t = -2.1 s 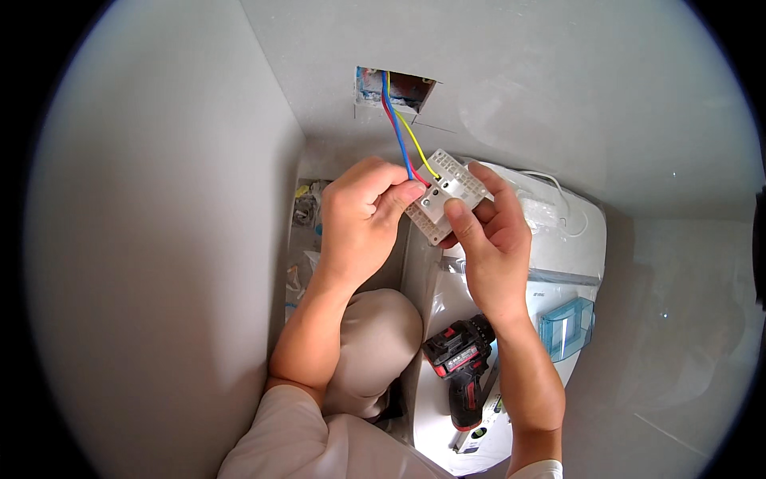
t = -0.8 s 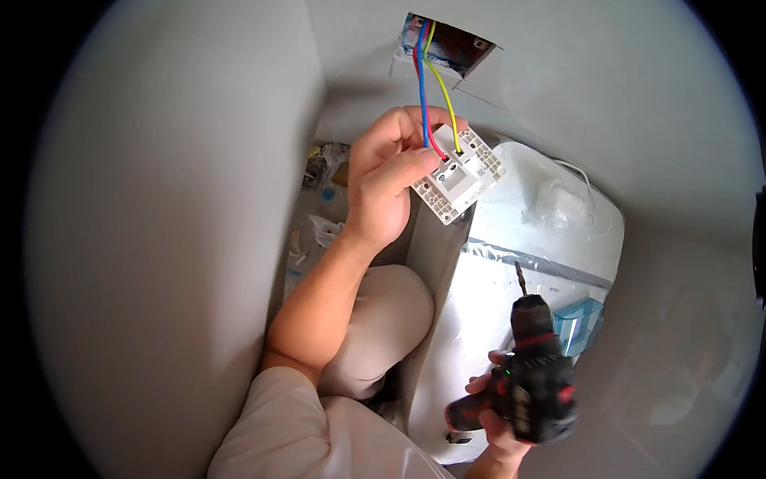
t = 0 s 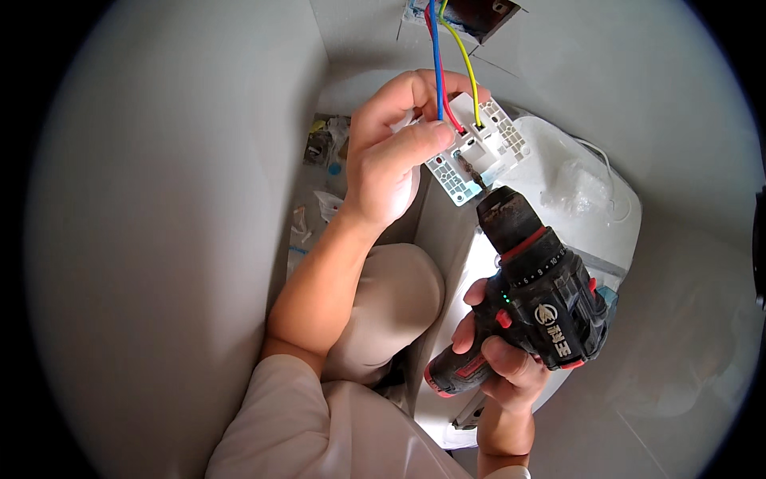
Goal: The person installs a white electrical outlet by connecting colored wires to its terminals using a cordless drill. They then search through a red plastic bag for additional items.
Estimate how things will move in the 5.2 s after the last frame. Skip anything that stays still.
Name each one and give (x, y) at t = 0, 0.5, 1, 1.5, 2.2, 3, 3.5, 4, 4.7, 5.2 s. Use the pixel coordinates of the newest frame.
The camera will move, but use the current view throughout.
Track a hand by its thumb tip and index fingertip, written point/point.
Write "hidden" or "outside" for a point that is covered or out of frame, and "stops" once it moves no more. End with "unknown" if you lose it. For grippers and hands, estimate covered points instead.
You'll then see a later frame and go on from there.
white electrical outlet: (475, 148) (472, 146) (474, 146) (468, 147) (443, 143) (446, 146) (425, 135) (440, 142) (436, 145) (422, 97)
black and red cordless drill: (535, 299) (534, 294) (536, 292) (525, 289) (488, 285) (494, 281) (473, 274) (482, 282) (465, 361) (449, 354)
left hand: (439, 133)/(466, 103) (457, 117)/(457, 124) (451, 123)/(450, 130) (455, 125)/(457, 120) (421, 77)/(424, 115) (431, 89)/(405, 130) (400, 73)/(412, 93) (416, 80)/(422, 115) (434, 92)/(425, 90) (403, 52)/(401, 45)
right hand: (491, 351)/(497, 273) (490, 343)/(500, 269) (491, 342)/(495, 273) (481, 333)/(488, 271) (432, 305)/(437, 274) (437, 306)/(441, 278) (418, 302)/(428, 268) (422, 308)/(429, 279) (434, 391)/(494, 339) (422, 372)/(481, 356)

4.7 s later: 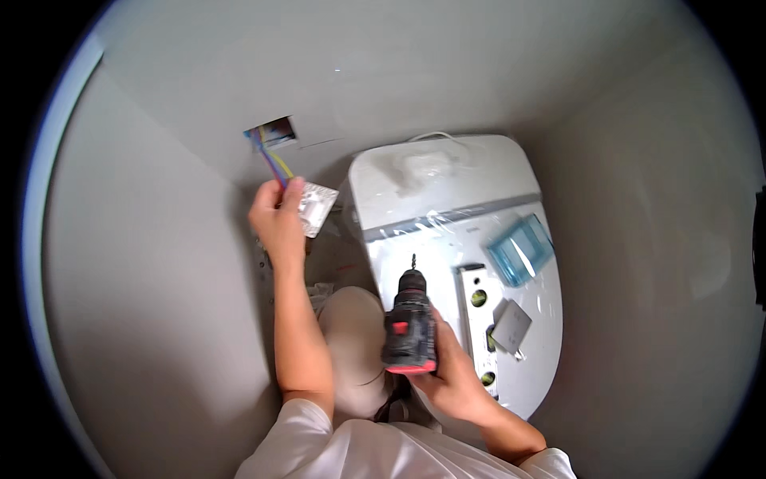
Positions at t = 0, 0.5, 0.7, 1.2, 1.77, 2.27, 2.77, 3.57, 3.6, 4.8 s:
white electrical outlet: (311, 207) (291, 183) (307, 187) stops
black and red cordless drill: (410, 329) (418, 343) (421, 344) (435, 355) stops
red plastic bag: hidden (524, 408) (524, 408) (515, 400) (493, 384) (493, 385) (482, 374) (494, 383) stops
left hand: (297, 180)/(295, 182) (275, 168)/(276, 164) (284, 191)/(277, 181) (377, 341)/(375, 322) (450, 472)/(463, 468) (451, 465)/(464, 457) (459, 458)/(470, 452) (473, 382)/(473, 372) (475, 381)/(474, 372) (480, 375)/(488, 364)
right hand: (409, 369)/(430, 305) (414, 374)/(450, 333) (419, 370)/(454, 336) (532, 402)/(529, 400) (472, 399)/(471, 389) (486, 390)/(491, 381) (466, 385)/(470, 375) (488, 394)/(497, 383) (488, 394)/(494, 384) (490, 386)/(493, 377)

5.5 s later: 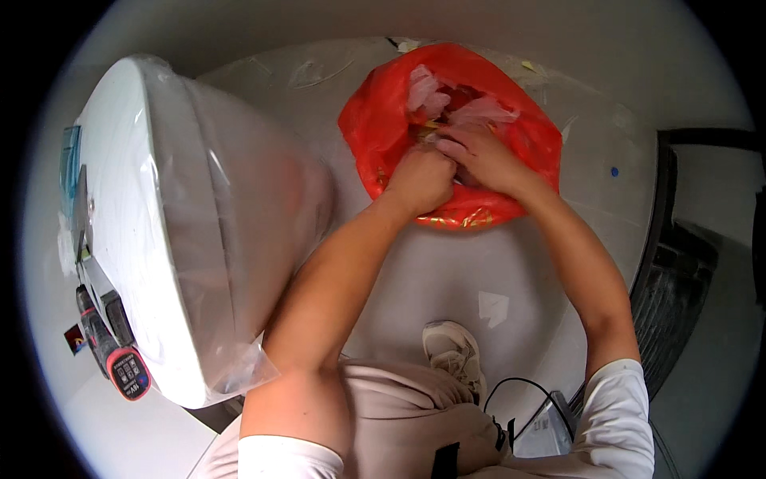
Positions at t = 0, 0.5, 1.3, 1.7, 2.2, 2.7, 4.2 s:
red plastic bag: (449, 135) (458, 142) (491, 129) (455, 155) (452, 146) (450, 145) (444, 142)
left hand: (443, 178)/(450, 172) (469, 183)/(469, 178) (442, 211)/(443, 196) (441, 238)/(449, 219) (433, 170)/(436, 147) (423, 166)/(414, 141) (415, 143)/(404, 102)
right hand: (450, 147)/(437, 138) (455, 161)/(442, 148) (482, 135)/(470, 118) (485, 142)/(473, 124) (463, 206)/(447, 192) (453, 178)/(439, 164) (460, 166)/(442, 139)

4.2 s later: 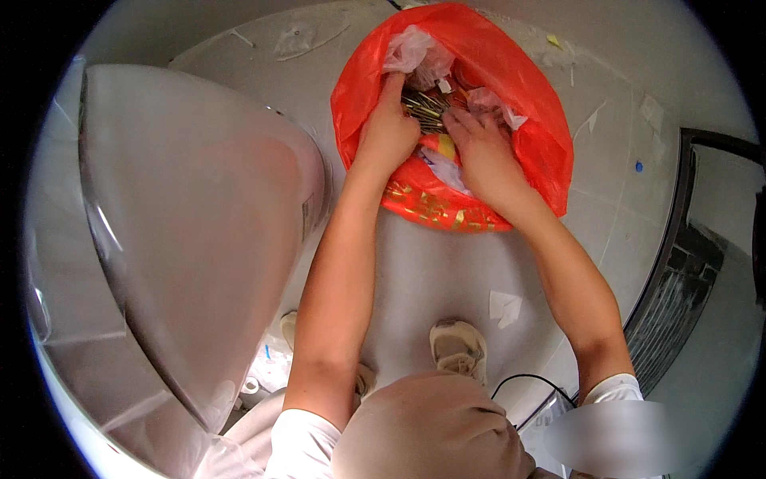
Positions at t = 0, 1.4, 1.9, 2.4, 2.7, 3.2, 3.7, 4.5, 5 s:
left hand: (417, 118)/(406, 71) (416, 152)/(418, 129) (420, 157)/(428, 138) (418, 150)/(423, 131) (437, 133)/(439, 110) (412, 130)/(412, 124) (407, 129)/(413, 126) (415, 141)/(413, 138) (418, 143)/(415, 139)
right hand: (470, 147)/(450, 115) (475, 142)/(457, 134) (465, 120)/(463, 117) (455, 113)/(459, 118) (461, 125)/(455, 130) (479, 111)/(475, 102) (471, 120)/(475, 117) (461, 121)/(477, 120) (459, 114)/(479, 117)

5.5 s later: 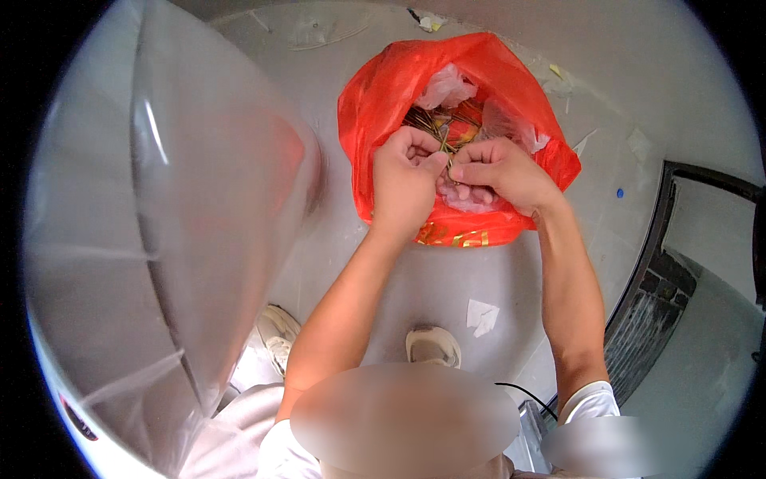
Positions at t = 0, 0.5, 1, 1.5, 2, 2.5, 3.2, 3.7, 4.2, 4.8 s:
long metal screw: (444, 153) hidden hidden hidden hidden hidden (50, 330) (50, 333) hidden (55, 343)
left hand: (442, 157)/(438, 149) (436, 270)/(463, 255) outside unknown
right hand: (454, 171)/(454, 183) (466, 148)/(475, 144) outside unknown

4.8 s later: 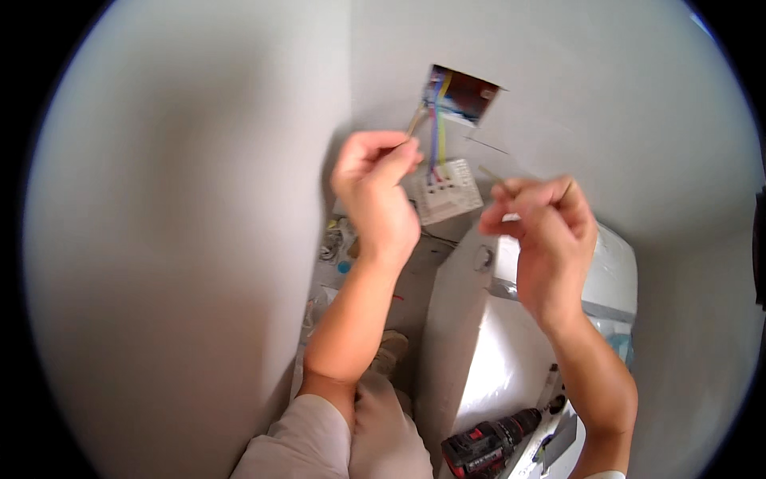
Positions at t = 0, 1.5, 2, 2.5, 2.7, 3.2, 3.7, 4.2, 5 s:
red plastic bag: outside outside outside (464, 458) (468, 471) (460, 465) stops
left hand: (408, 144)/(399, 137) outside outside outside (455, 476)/(463, 473) (457, 444)/(466, 440) (467, 447)/(482, 443) (475, 443)/(484, 437) (468, 443)/(469, 440)
right hand: (521, 200)/(527, 213) outside outside (446, 458)/(448, 454) (446, 463)/(449, 455) (474, 458)/(476, 453) (497, 459)/(494, 454) (496, 457)/(493, 453) (479, 460)/(480, 455)

